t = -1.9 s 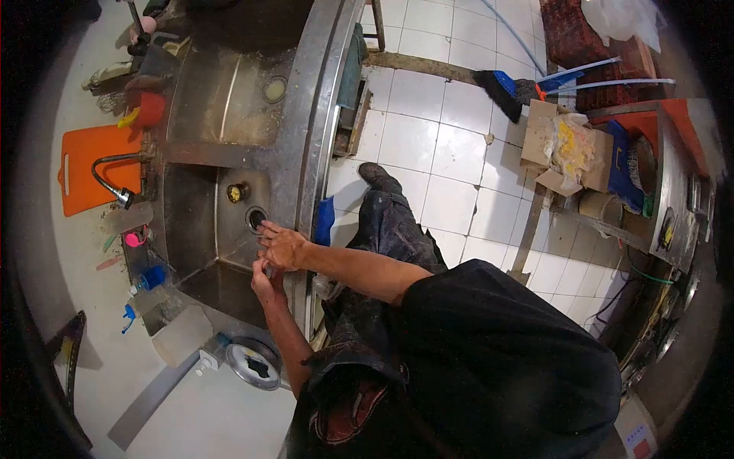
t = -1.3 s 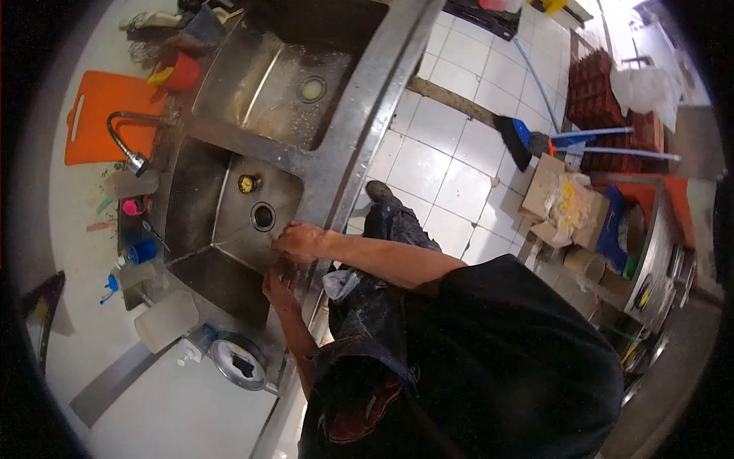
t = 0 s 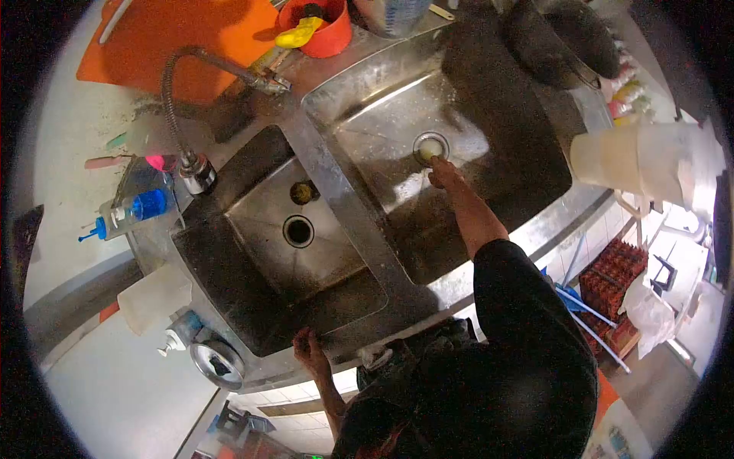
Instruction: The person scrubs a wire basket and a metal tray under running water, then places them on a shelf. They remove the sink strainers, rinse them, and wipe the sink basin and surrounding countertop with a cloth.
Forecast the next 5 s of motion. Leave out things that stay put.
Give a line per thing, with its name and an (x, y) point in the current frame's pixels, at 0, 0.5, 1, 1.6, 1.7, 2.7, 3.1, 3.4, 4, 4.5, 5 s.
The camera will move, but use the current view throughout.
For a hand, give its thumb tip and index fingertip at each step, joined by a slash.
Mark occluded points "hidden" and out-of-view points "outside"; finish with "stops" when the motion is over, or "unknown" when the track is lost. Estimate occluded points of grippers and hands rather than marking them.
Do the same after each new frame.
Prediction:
metal sink strainer cup: (430, 149) (430, 150) (429, 150) (448, 155) (459, 158) (454, 154) (445, 159) (444, 162) (429, 162) (428, 155) (440, 159)
metal sink strainer cup: (303, 193) (303, 193) (303, 193) (303, 193) (303, 193) (303, 193) (303, 193) (303, 193) (305, 195) (303, 208) (307, 230)
left hand: (311, 334)/(309, 331) (313, 331)/(312, 328) (312, 328)/(313, 328) (311, 333)/(311, 331) (310, 333)/(310, 332) (307, 318)/(305, 316) (305, 315)/(303, 313) (292, 241)/(297, 242) (303, 203)/(307, 210) (298, 215)/(302, 215) (308, 241)/(311, 243)
right hand: (432, 174)/(434, 162) (422, 169)/(432, 164) (422, 167)/(430, 160) (453, 162)/(456, 167) (463, 169)/(466, 172) (464, 165)/(467, 168) (452, 170)/(455, 169) (454, 176)/(453, 170) (441, 185)/(434, 175) (428, 150)/(429, 148) (443, 151)/(444, 150)

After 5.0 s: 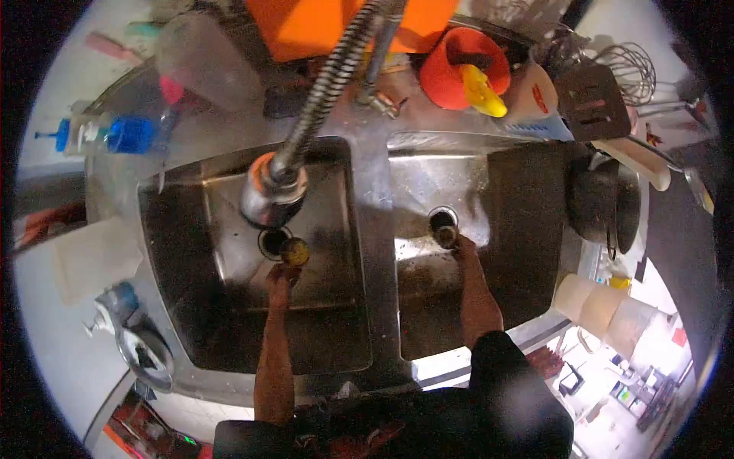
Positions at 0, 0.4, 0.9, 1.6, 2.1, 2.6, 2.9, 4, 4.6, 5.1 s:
metal sink strainer cup: (446, 236) (460, 250) (424, 347) (449, 246) (408, 316) (295, 210) (263, 157) (288, 260) (235, 260) (202, 246)
metal sink strainer cup: (295, 251) (297, 269) (409, 318) (454, 226) (391, 274) (228, 170) (203, 141) (263, 245) (216, 251) (208, 246)
left hand: (292, 264)/(292, 266) (283, 276)/(290, 278) (385, 310)/(378, 302) (307, 335)/(309, 328) (350, 291)/(368, 276) (217, 197)/(231, 183) (197, 163)/(209, 156) (251, 260)/(263, 245) (209, 254)/(220, 233) (184, 234)/(205, 229)
right hand: (455, 233)/(454, 230) (478, 241)/(470, 238) (424, 338)/(425, 322) (462, 230)/(449, 226) (424, 274)/(407, 265) (318, 194)/(306, 188) (288, 154)/(287, 138) (389, 135)/(381, 108) (228, 273)/(246, 238) (194, 241)/(199, 207)

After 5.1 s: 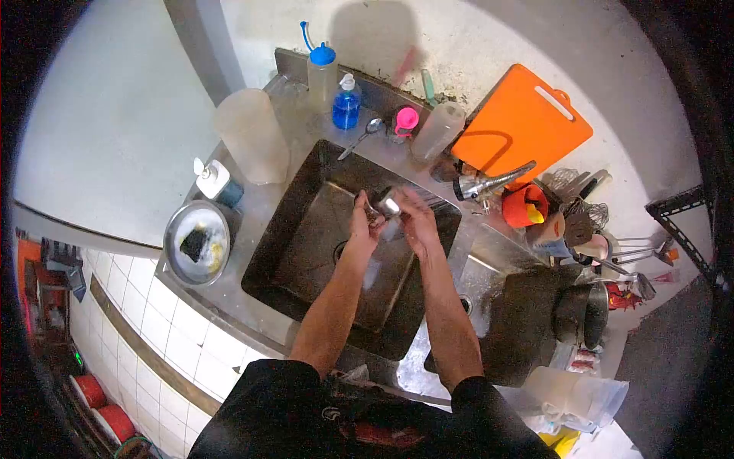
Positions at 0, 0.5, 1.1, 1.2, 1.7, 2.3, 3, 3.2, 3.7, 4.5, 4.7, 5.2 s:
metal sink strainer cup: (390, 204) (415, 207) (426, 212) (440, 222) (419, 196) (417, 200) (360, 262) (346, 276) (320, 271) (323, 294) stops
metal sink strainer cup: (370, 210) (383, 213) (398, 203) (401, 197) (387, 200) (392, 210) (349, 242) (339, 255) (312, 244) (318, 268) stops
flexible chrome faucet: (502, 179) (502, 179) (502, 179) (502, 179) (502, 179) (502, 179) (502, 179) (502, 179) (505, 179) (536, 181) stops
left hand: (363, 192)/(372, 201) (390, 227)/(381, 196) (403, 215)/(396, 185) (403, 196)/(403, 190) (394, 198)/(380, 193) (407, 219)/(393, 205) (341, 233)/(358, 236) (325, 243)/(342, 246) (309, 238)/(323, 241) (313, 262)/(325, 262) stops
right hand: (400, 197)/(402, 186) (416, 227)/(412, 217) (441, 215)/(441, 209) (464, 220)/(451, 216) (408, 203)/(427, 203) (414, 203)/(424, 205) (360, 237)/(374, 224) (344, 187)/(355, 173) (470, 179)/(480, 180) (520, 228)/(532, 219) (525, 229)/(538, 218) (527, 236)/(543, 222)

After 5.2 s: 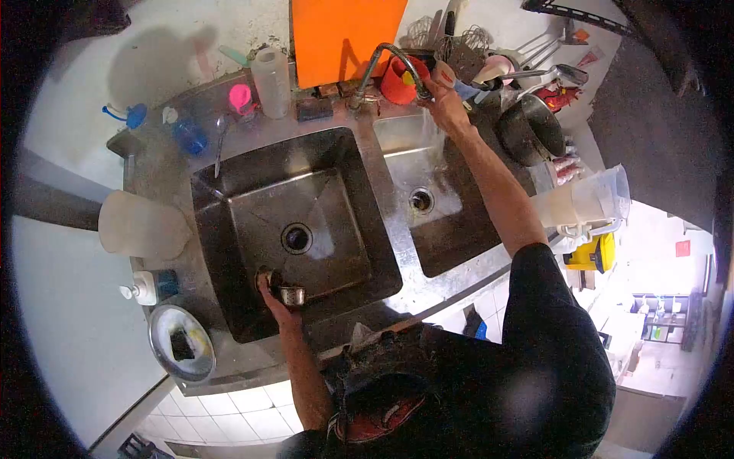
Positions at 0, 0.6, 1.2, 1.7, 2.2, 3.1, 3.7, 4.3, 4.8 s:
flexible chrome faucet: (399, 54) (402, 55) (402, 59) (401, 61) (394, 67) (383, 69) (392, 66) (399, 69) (406, 61)
left hand: (259, 280)/(270, 270) (259, 281)/(270, 268) (259, 281)/(272, 270) (260, 281)/(271, 270) (274, 285)/(271, 272) stops
right hand: (418, 102)/(425, 80) (429, 104)/(430, 79) (426, 114)/(429, 93) (412, 124)/(416, 97) (401, 124)/(409, 101) (392, 113)/(404, 96) (399, 118)/(405, 93) (411, 125)/(414, 98) (433, 117)/(429, 83)

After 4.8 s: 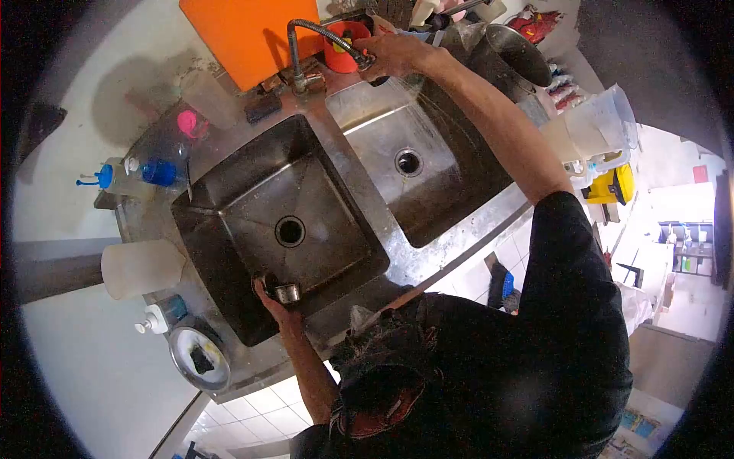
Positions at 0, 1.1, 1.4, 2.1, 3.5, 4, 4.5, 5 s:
metal sink strainer cup: (288, 293) (290, 284) (294, 257) (240, 145) (221, 140) stops
metal sink strainer cup: (267, 283) (265, 267) (273, 240) (214, 180) (201, 155) stops
flexible chrome faucet: (322, 31) (319, 35) (319, 35) (319, 35) (267, 54) (254, 51) (253, 54) (267, 64)
left hand: (257, 284)/(267, 270) (254, 280)/(271, 258) (261, 249)/(278, 231) (226, 184)/(196, 181) (230, 144)/(245, 130) (209, 236)/(217, 221) (228, 275)/(234, 270) (268, 284)/(271, 288)
right hand: (363, 79)/(351, 44) (339, 131)/(342, 103) (313, 272)/(310, 260) (252, 144)/(254, 139) (262, 105)/(247, 110) (223, 114)/(233, 97) (222, 117)/(236, 98) (257, 123)/(260, 109)

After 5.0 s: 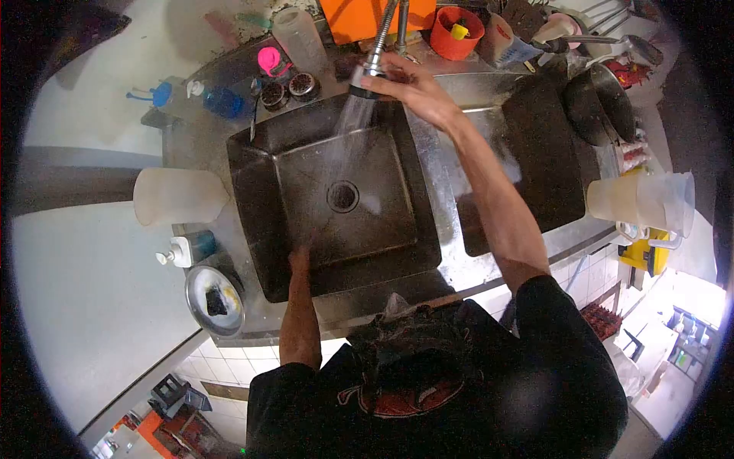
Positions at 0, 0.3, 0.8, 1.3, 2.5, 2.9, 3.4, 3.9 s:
flexible chrome faucet: (384, 25) (386, 18) (385, 13) (449, 19) (422, 37) stops
left hand: (304, 242)/(305, 246) (322, 238)/(325, 240) (323, 230)/(326, 231) (328, 236)/(334, 238) (397, 205)/(388, 195) (408, 207)/(393, 196) (424, 144)/(427, 142) (363, 271)/(365, 262)
right hand: (365, 85)/(367, 71) (359, 83)/(371, 63) (361, 81)/(370, 56) (479, 76)/(481, 47) (452, 236)/(444, 215) (434, 198)/(432, 174) (434, 105)/(434, 92) (426, 61)/(417, 56)

